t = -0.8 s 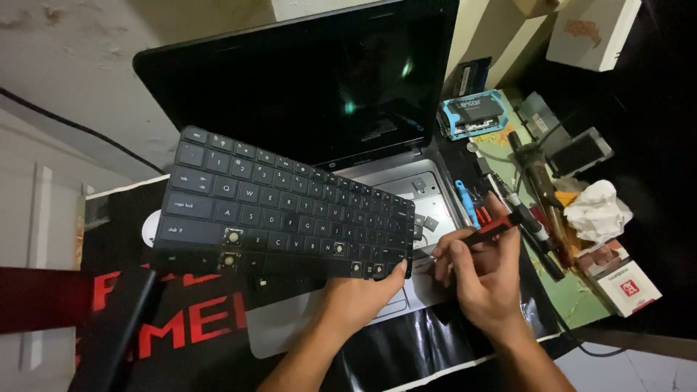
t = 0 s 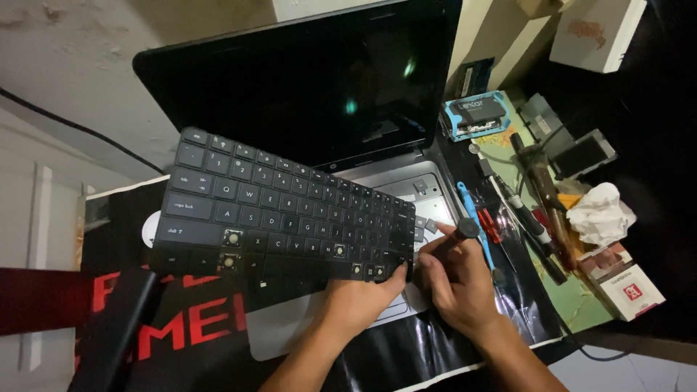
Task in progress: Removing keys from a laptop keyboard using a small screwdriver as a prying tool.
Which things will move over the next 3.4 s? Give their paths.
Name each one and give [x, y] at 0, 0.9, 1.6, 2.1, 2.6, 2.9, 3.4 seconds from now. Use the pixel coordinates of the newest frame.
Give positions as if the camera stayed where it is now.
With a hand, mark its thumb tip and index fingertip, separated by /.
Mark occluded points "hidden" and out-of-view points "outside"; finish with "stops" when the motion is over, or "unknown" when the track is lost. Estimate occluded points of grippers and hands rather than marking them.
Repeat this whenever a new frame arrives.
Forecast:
small red and black screwdriver: [451, 240] [458, 255] [460, 253] [460, 262] [468, 266] [470, 266] [471, 259]
left hand: [404, 266]/[386, 243] [402, 262]/[394, 256] stops
right hand: [426, 262]/[437, 227] [434, 268]/[435, 246] [436, 263]/[435, 247] [442, 260]/[426, 271] [445, 265]/[440, 273] [444, 268]/[439, 273] [446, 260]/[436, 281]

